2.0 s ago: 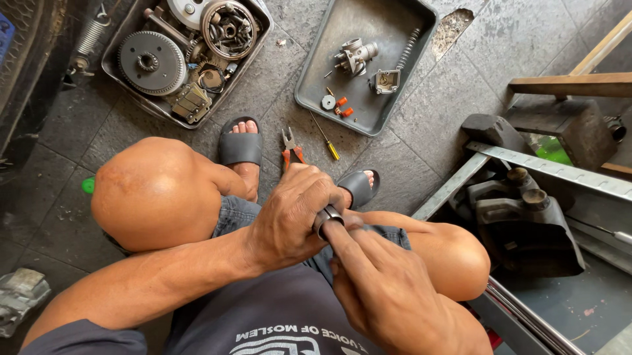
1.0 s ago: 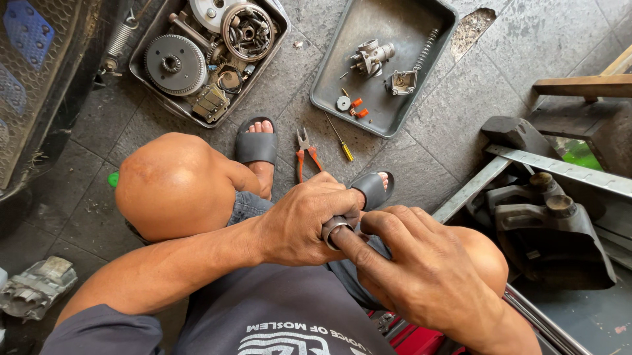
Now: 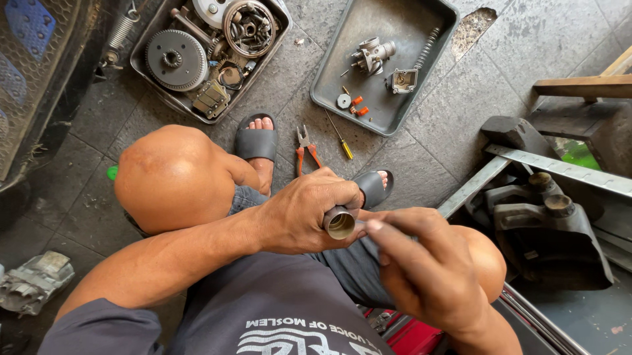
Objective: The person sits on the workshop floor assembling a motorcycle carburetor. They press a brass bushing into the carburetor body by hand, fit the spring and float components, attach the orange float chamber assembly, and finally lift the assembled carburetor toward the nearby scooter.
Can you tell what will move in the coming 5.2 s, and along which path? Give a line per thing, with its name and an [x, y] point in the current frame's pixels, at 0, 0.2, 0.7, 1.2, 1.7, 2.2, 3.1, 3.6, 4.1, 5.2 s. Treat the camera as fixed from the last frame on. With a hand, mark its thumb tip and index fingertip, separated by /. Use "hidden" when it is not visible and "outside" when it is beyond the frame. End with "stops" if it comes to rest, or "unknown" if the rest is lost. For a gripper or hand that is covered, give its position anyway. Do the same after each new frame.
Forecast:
metal cylindrical throttle slide with needle: [339, 223] [383, 239] [377, 238] [384, 234] [385, 233] [376, 229] [360, 192] [384, 196] [404, 194] [395, 193]
left hand: [358, 240]/[346, 218] [407, 255]/[395, 232] [401, 252]/[388, 229] [408, 247]/[397, 224] [413, 248]/[408, 215] [403, 244]/[389, 217] [392, 206]/[398, 188] [382, 182]/[408, 186] [393, 201]/[397, 197] [382, 190]/[389, 195]
right hand: [386, 252]/[378, 228] [435, 251]/[434, 237] [423, 251]/[426, 239] [429, 242]/[437, 232] [370, 228]/[380, 215] [358, 226]/[366, 216] [365, 228]/[380, 203] [373, 215]/[404, 191] [399, 216]/[432, 189] [404, 210]/[419, 204]

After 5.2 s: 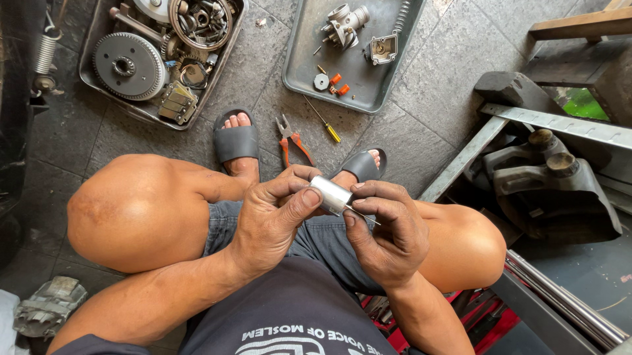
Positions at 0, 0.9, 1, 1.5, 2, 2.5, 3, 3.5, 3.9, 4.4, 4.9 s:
metal cylindrical throttle slide with needle: [331, 194] [330, 197] [330, 196] [337, 226] [333, 223] [332, 222] stops
left hand: [312, 193]/[325, 196] [311, 196]/[324, 201] [310, 195]/[324, 199] [348, 236]/[321, 223] [347, 237]/[315, 218] [344, 238]/[311, 216] [344, 235]/[309, 213] stops
right hand: [346, 212]/[359, 203] [346, 214]/[357, 205] [345, 214]/[357, 206] [314, 222]/[327, 185] [308, 221]/[318, 187] [310, 219]/[316, 187] [309, 215]/[316, 186] [306, 219]/[317, 185] [304, 219]/[317, 184] [303, 221]/[313, 191] [306, 218]/[312, 185]

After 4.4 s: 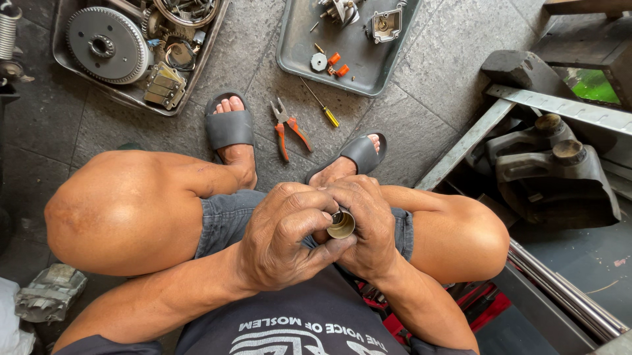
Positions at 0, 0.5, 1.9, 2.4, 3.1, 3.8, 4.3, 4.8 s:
metal cylindrical throttle slide with needle: [341, 224] [340, 223] [338, 220] [336, 221] [343, 224] [368, 268] [391, 318] [428, 223]
left hand: [356, 238]/[325, 218] [353, 238]/[325, 220] [350, 236]/[319, 217] [344, 235]/[337, 215] [354, 237]/[333, 218] [323, 250]/[311, 216] [331, 161]/[327, 158] [409, 33]/outside
right hand: [311, 222]/[324, 192] [313, 218]/[322, 187] [313, 214]/[322, 185] [312, 216]/[321, 192] [319, 219]/[331, 191] [324, 241]/[343, 233] [366, 324]/[376, 286] [399, 225]/[425, 207]

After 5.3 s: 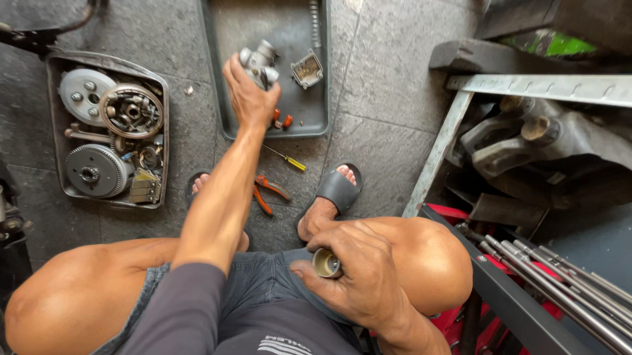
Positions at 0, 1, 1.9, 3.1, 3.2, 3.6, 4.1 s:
metal cylindrical throttle slide with needle: [328, 262] [313, 294] [301, 343] [311, 271] [311, 272] [294, 302] outside
silver carburetor body: [259, 65] [307, 244] [319, 270] [325, 246] [324, 247] [321, 261] [322, 342]
left hand: [288, 57]/[225, 8] [283, 297]/[193, 276] [239, 351]/[229, 263] [175, 338]/[247, 235] [170, 340]/[245, 237] [148, 338]/[245, 244] outside/[245, 306]
right hand: [297, 267]/[317, 246] [288, 304]/[276, 259] outside/[265, 316] [283, 280]/[284, 242] [283, 281]/[284, 243] [262, 317]/[269, 266] outside/[233, 342]

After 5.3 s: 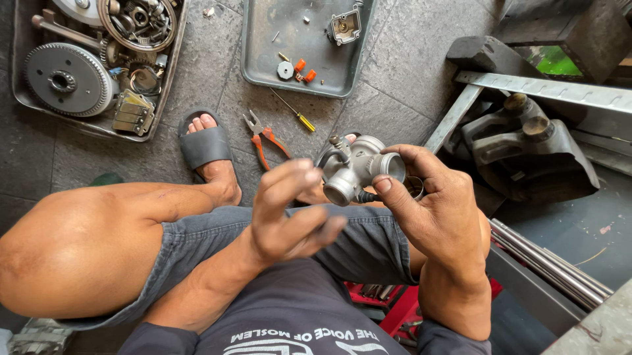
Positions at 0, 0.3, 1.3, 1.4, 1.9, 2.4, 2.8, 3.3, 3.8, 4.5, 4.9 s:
metal cylindrical throttle slide with needle: [413, 187] [412, 186] [421, 185] [430, 191] [423, 201] [409, 188] [427, 175] [446, 155] [422, 206] [363, 203] [362, 205]
silver carburetor body: [359, 170] [359, 161] [319, 186] [318, 187] [318, 189] [318, 176] [321, 173] [324, 161] [326, 168] [323, 174] [321, 173]
left hand: [337, 214]/[319, 208] [281, 156]/[289, 159] [283, 165]/[328, 141] [284, 168]/[330, 142] [278, 171]/[330, 144] [282, 159]/[321, 137] [285, 155]/[319, 135] [288, 142]/[320, 120] [293, 150]/[326, 128] [294, 163]/[327, 133] [293, 164]/[328, 132]
right hand: [379, 177]/[387, 152] [379, 177]/[388, 144] [394, 203]/[407, 160] [410, 196]/[416, 163] [441, 214]/[422, 158] [451, 176]/[396, 143] [406, 197]/[410, 132] [446, 183]/[445, 104] [402, 225]/[439, 179] [342, 226]/[373, 187] [343, 230]/[375, 190]

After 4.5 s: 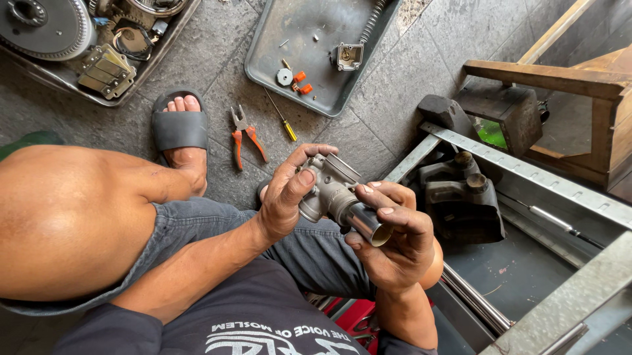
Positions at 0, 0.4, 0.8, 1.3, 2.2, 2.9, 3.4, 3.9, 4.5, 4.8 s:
metal cylindrical throttle slide with needle: [368, 224] [368, 225] [402, 250] [390, 252] [362, 229] [356, 221] hidden hidden hidden hidden
right hand: [343, 241]/[381, 212] [344, 245]/[384, 215] [381, 267]/[431, 236] [366, 273]/[417, 238] [338, 246]/[380, 217] [331, 238]/[363, 205] [324, 242]/[355, 214] [325, 231]/[340, 211] [325, 219]/[343, 206] [330, 213]/[341, 198]

